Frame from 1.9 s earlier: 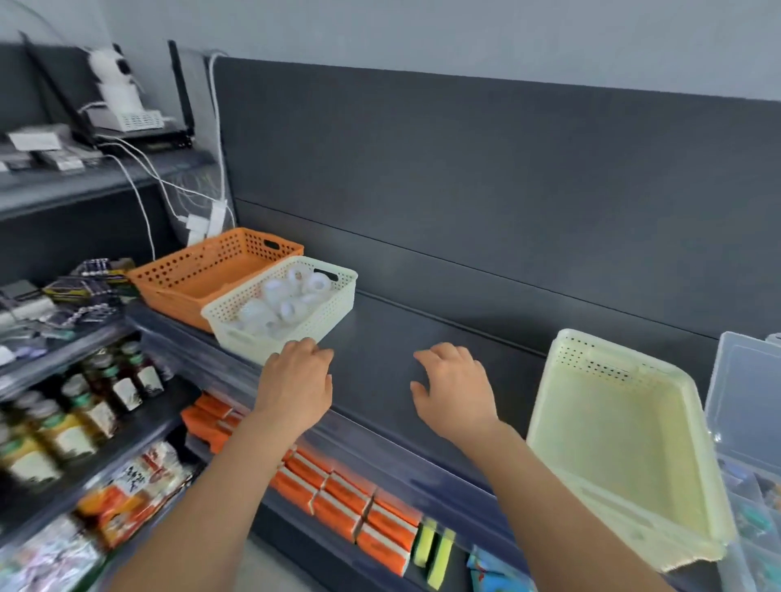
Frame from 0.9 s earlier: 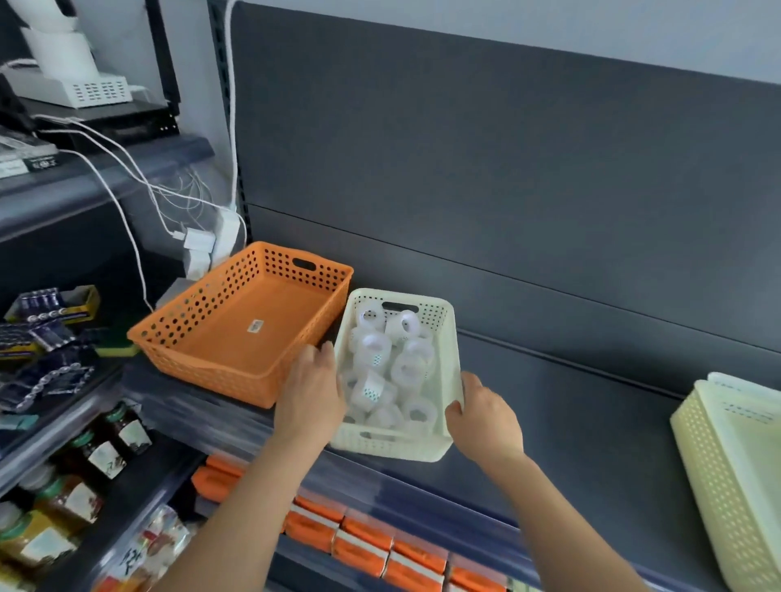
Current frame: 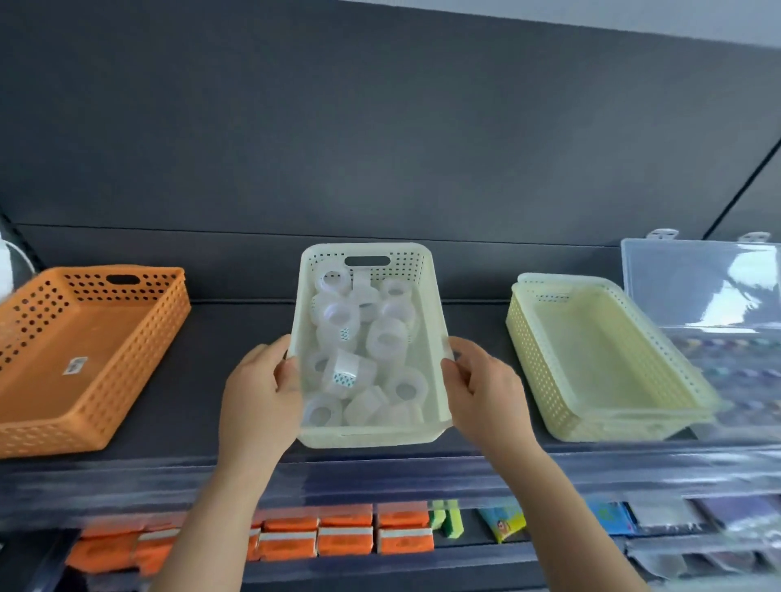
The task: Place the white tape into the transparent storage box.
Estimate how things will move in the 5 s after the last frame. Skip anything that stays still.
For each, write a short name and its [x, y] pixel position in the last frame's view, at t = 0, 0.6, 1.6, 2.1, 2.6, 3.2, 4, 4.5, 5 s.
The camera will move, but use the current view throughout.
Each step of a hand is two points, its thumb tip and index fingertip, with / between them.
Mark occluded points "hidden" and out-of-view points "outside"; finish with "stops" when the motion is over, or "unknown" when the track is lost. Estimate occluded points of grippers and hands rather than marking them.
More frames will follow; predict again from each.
pale green perforated basket: [369, 345] outside outside outside outside outside outside outside outside
left hand: [286, 357]/[311, 342] [679, 407]/[691, 381] outside outside outside outside outside outside outside
right hand: [452, 360]/[438, 357] outside outside outside outside outside outside outside outside

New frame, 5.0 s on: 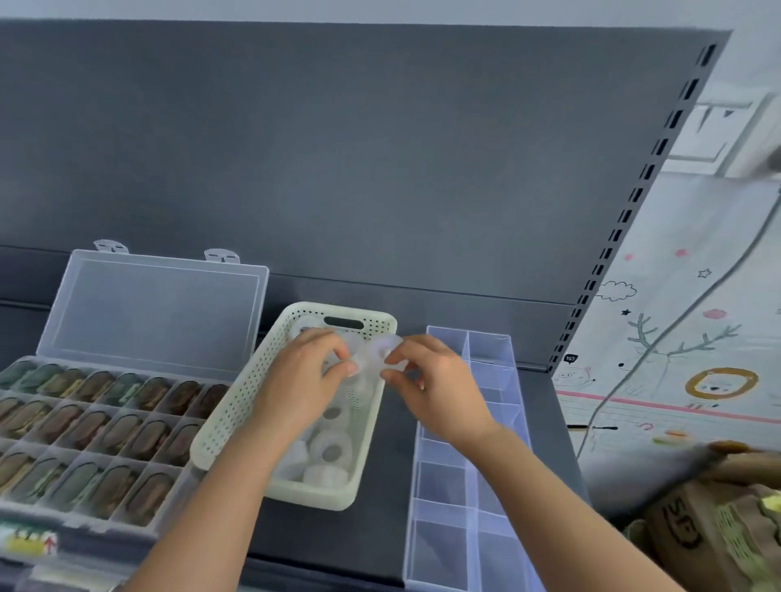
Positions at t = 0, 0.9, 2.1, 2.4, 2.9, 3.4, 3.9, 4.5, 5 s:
white tape roll: [350, 352] [455, 344] [447, 365] stops
white tape roll: [388, 352] [482, 352] [484, 368] stops
white tape roll: hidden hidden hidden hidden [385, 316] [452, 344] stops
white tape roll: hidden hidden hidden hidden [416, 319] [487, 349] stops
left hand: [355, 359]/[346, 361] [455, 346]/[450, 349] [303, 372]/[303, 380] [295, 394]/[269, 398] [370, 321]/[374, 327] [438, 336]/[443, 346] [441, 343]/[446, 355] [303, 374]/[302, 383] [295, 385]/[299, 389]
right hand: [383, 372]/[385, 362] [480, 342]/[482, 344] [350, 379]/[351, 373] [349, 379]/[353, 378] [431, 333]/[425, 329] [496, 347]/[491, 350] [510, 361]/[505, 368] [355, 371]/[356, 365] [353, 376]/[353, 372]

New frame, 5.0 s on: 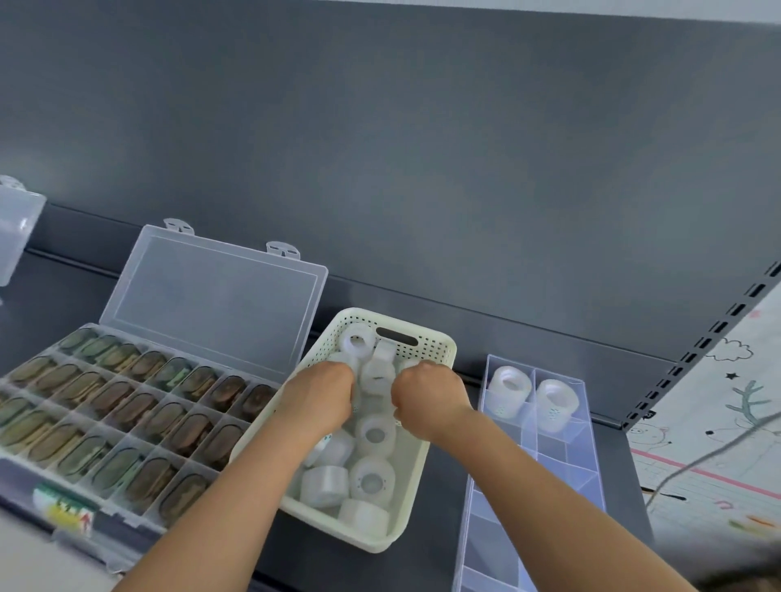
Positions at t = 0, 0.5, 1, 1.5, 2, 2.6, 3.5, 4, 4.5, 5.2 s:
white tape roll: hidden [451, 366] [516, 427] [499, 440] [502, 447] [502, 447] [502, 447] [502, 447] [502, 447] hidden
white tape roll: hidden [487, 370] [556, 439] [548, 458] [555, 467] [555, 467] [555, 467] [555, 467] [555, 467] hidden
white tape roll: hidden hidden hidden hidden hidden hidden [497, 397] [517, 424] [515, 429] [508, 426]
white tape roll: hidden hidden hidden hidden hidden hidden [545, 412] [557, 439] [554, 441] [561, 450]
left hand: [341, 398]/[343, 402] [440, 368]/[438, 369] [497, 412]/[506, 416] [498, 424]/[501, 433] [356, 423]/[363, 423] [319, 433]/[322, 406] [479, 392]/[483, 396] [499, 412]/[495, 418] [487, 413]/[479, 430] [339, 414]/[332, 397]
right hand: [402, 399]/[402, 394] [492, 384]/[494, 376] [565, 438]/[558, 428] [544, 438]/[553, 437] [391, 458]/[389, 441] [353, 514]/[366, 498] [557, 426]/[549, 419] [560, 439]/[551, 431] [568, 452]/[555, 458] [412, 401]/[414, 387]

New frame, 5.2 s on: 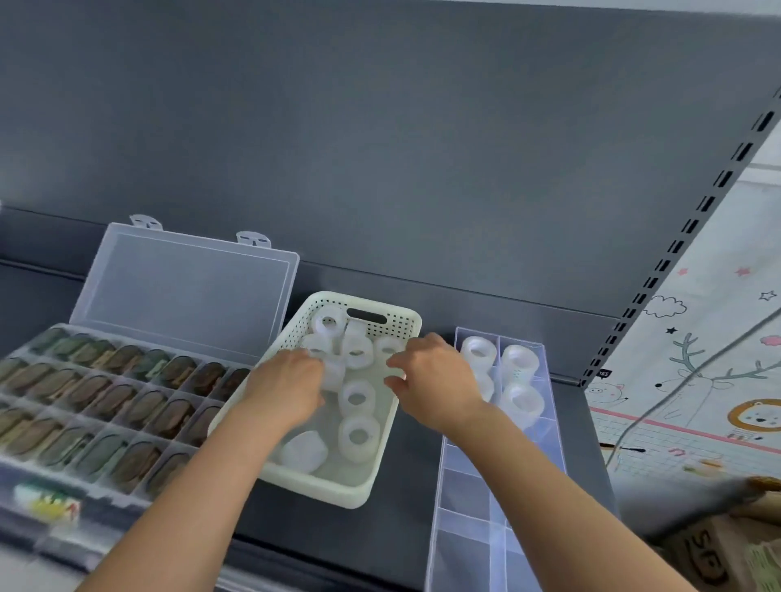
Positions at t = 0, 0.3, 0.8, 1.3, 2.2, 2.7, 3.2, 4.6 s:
white tape roll: hidden hidden hidden [355, 369] [470, 450] [465, 442] stops
white tape roll: hidden hidden [331, 376] [388, 358] [519, 456] [522, 460] [522, 460] hidden
left hand: [318, 391]/[310, 376] [292, 387]/[304, 374] [292, 385]/[296, 383] [353, 360]/[359, 353] [445, 426]/[446, 439] [452, 399]/[455, 402] [352, 382]/[366, 389] [398, 402]/[386, 385]
right hand: [385, 370]/[387, 359] [340, 393]/[332, 366] [343, 375]/[326, 356] [397, 368]/[396, 359] [525, 446]/[518, 446] [520, 394]/[517, 395] [486, 374]/[487, 379] [437, 370]/[432, 358]

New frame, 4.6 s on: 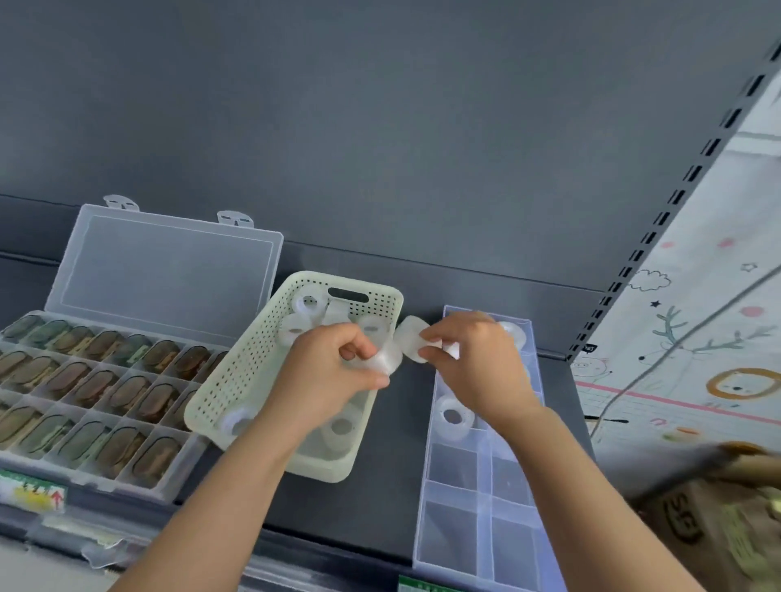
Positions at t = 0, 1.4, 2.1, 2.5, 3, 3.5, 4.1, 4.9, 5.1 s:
white tape roll: [382, 356] hidden [460, 402] stops
white tape roll: [415, 338] hidden [517, 418] stops
white tape roll: hidden hidden hidden [356, 369] [465, 447] [460, 468] [452, 475] stops
white tape roll: [342, 428] [342, 428] [330, 409] [395, 367] [517, 461] [507, 482] [509, 488] stops
white tape roll: [295, 330] [295, 330] [295, 330] [295, 330] [295, 330] [295, 330] [295, 330] [331, 348] [342, 353]
left hand: [386, 378]/[373, 362] [378, 362]/[384, 367] [257, 400]/[268, 397] [345, 379]/[355, 360] [458, 454]/[468, 458] [468, 463]/[474, 466] [406, 380]/[406, 386] [284, 338]/[288, 339] [286, 346]/[292, 353]
right hand: [425, 347]/[420, 335] [419, 386]/[418, 393] [340, 401]/[348, 407] [398, 378]/[396, 373] [524, 471]/[521, 458] [500, 472]/[504, 465] [445, 403]/[442, 394] [329, 335]/[338, 322] [327, 353]/[340, 340]

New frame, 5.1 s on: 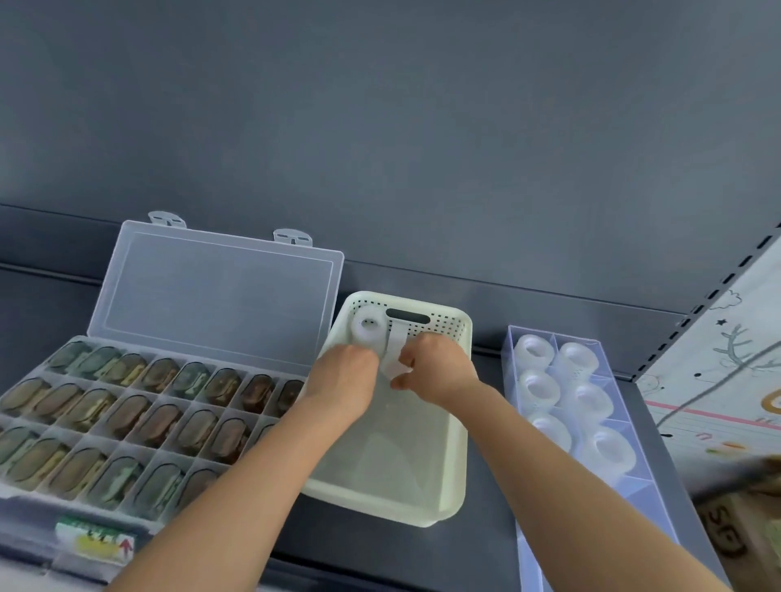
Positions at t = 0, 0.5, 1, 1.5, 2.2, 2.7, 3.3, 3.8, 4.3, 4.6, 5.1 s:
white tape roll: [427, 387] [475, 409] [584, 511] [567, 500] stops
white tape roll: [397, 365] [520, 417] [643, 522] [634, 527] hidden hidden hidden hidden [654, 541] [654, 541] hidden
white tape roll: [369, 323] [369, 323] [369, 323] [369, 323] [369, 323] [367, 318] [411, 336] [568, 496] [590, 584] [566, 591] [562, 589]
white tape roll: hidden [437, 356] [437, 356] [437, 356] [437, 356] [441, 354] [446, 351] [643, 523] outside outside outside
left hand: [351, 373]/[356, 380] [468, 409]/[465, 410] [579, 502]/[576, 502] [562, 499]/[552, 506] [433, 387]/[423, 369] [352, 343]/[371, 328] [396, 341]/[390, 350] [570, 512]/[570, 509] [606, 586]/[604, 574] [564, 584]/outside [520, 465]/[527, 478]
right hand: [394, 380]/[405, 365] [518, 419]/[523, 427] [642, 519]/[642, 511] [625, 518]/[614, 508] [488, 404]/[483, 382] [434, 357]/[440, 356] [454, 358]/[454, 351] [639, 532]/[642, 521] outside outside [578, 499]/[566, 491]

